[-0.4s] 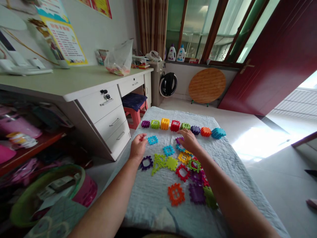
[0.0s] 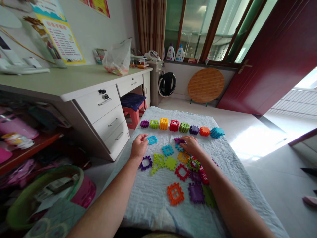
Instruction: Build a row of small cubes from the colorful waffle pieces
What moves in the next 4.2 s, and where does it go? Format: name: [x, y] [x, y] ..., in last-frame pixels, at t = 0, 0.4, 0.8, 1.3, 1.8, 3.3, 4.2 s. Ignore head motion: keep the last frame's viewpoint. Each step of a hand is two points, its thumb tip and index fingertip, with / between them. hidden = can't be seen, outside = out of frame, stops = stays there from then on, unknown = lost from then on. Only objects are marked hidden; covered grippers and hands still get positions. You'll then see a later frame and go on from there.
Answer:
purple window waffle tile: [178, 140] [180, 143] [181, 142] [190, 137] [175, 147] [172, 152] [172, 152]
dark purple round-hole waffle tile: [145, 163] [145, 163] [145, 163] [145, 163] [145, 163] [146, 162] [172, 149]
left hand: [148, 141]/[148, 136] [148, 141]/[148, 136] [148, 141]/[148, 136] [148, 141]/[148, 136] [150, 142]/[150, 137] [148, 170]/[151, 158] [180, 153]/[181, 142]
right hand: [180, 145]/[179, 141] [180, 147]/[181, 142] [180, 148]/[180, 136] [187, 138]/[189, 133] [173, 152]/[173, 144] [196, 149]/[196, 145] [198, 149]/[196, 146]

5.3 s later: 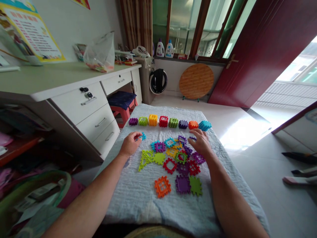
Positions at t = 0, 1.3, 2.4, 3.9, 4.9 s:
purple patterned waffle tile: [199, 157] [199, 157] [199, 157] [199, 157] [192, 150]
navy waffle tile: [192, 139] [194, 139] [188, 125] [183, 122] [183, 122]
left hand: [141, 138]/[142, 135] [142, 139]/[142, 136] [141, 139]/[142, 136] [139, 137]/[141, 134] [147, 143]/[150, 139]
right hand: [189, 140]/[189, 133] [197, 144]/[193, 136] [187, 130]/[187, 123] [191, 141]/[188, 135] [194, 147]/[195, 147]

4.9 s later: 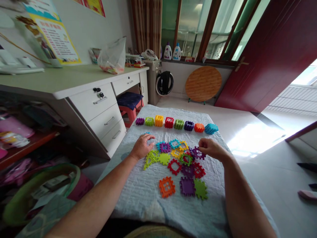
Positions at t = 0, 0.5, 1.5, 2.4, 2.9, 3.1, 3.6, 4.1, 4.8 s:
purple patterned waffle tile: [198, 153] [166, 155] [168, 157] [162, 154] [151, 148] [151, 148] [159, 143] [165, 143] [167, 144]
left hand: [153, 143]/[156, 139] [153, 141]/[155, 138] [166, 163]/[169, 161] [167, 155]/[169, 155] [155, 147]/[156, 144] [153, 156]/[157, 144] [162, 150]/[166, 140] [163, 151]/[169, 142] [164, 151]/[166, 144]
right hand: [199, 149]/[201, 150] [189, 142]/[186, 139] [197, 141]/[197, 139] stops

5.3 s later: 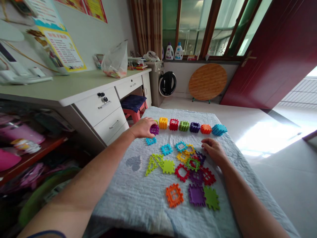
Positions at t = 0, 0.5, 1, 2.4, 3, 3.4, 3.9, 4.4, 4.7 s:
purple window waffle tile: [154, 130] [144, 121] stops
dark purple round-hole waffle tile: [154, 129] [144, 120] [145, 120] hidden hidden hidden hidden hidden hidden
purple patterned waffle tile: [154, 128] [144, 119] stops
light blue window waffle tile: [151, 141] [151, 141] [151, 141] [154, 141] [152, 136] [150, 144] [149, 144] [160, 146] [165, 148]
left hand: [154, 135]/[158, 127] [143, 125]/[146, 119] [143, 126]/[147, 120] [154, 146]/[157, 137] [151, 136]/[152, 135] [151, 140]/[151, 136] [151, 149]/[153, 139] [163, 150]/[163, 142] [168, 153]/[168, 144]

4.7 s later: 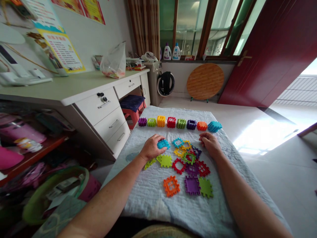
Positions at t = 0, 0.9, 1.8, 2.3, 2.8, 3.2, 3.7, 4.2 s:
light blue window waffle tile: [162, 143] [164, 145] [166, 146] [166, 145] [197, 117] [220, 118] [216, 122] [214, 123]
light blue waffle tile: [165, 146] [164, 147] [166, 147] [166, 147] [197, 119] [220, 119] [216, 123] [214, 124]
left hand: [165, 148]/[166, 140] [165, 150]/[166, 139] [155, 136]/[155, 132] stops
right hand: [202, 140]/[200, 136] [201, 140]/[198, 139] [167, 152]/[165, 143] [168, 152]/[165, 143] [197, 123]/[195, 115] [219, 123]/[217, 117] [217, 127]/[213, 120] [215, 129]/[211, 120]

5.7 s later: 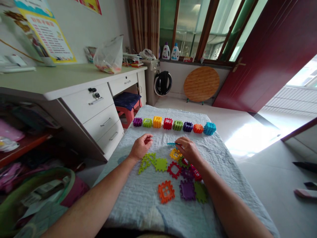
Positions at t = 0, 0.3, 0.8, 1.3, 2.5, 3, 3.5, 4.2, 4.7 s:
light blue open-frame waffle tile: [171, 143] [167, 149] [167, 151] stops
yellow open-frame waffle tile: [182, 148] [182, 148] [183, 146] [188, 138] hidden hidden hidden [190, 142] [190, 142]
blue cut-out waffle tile: hidden hidden hidden [182, 148] [182, 148] [181, 147] [180, 147] [167, 150] [166, 150]
right hand: [177, 145]/[173, 145] [175, 148]/[170, 146] [184, 152]/[181, 143] [189, 139]/[190, 143] [181, 153]/[180, 143] [178, 152]/[179, 143] [181, 153]/[179, 144] [168, 156]/[162, 146] [165, 157]/[162, 144]

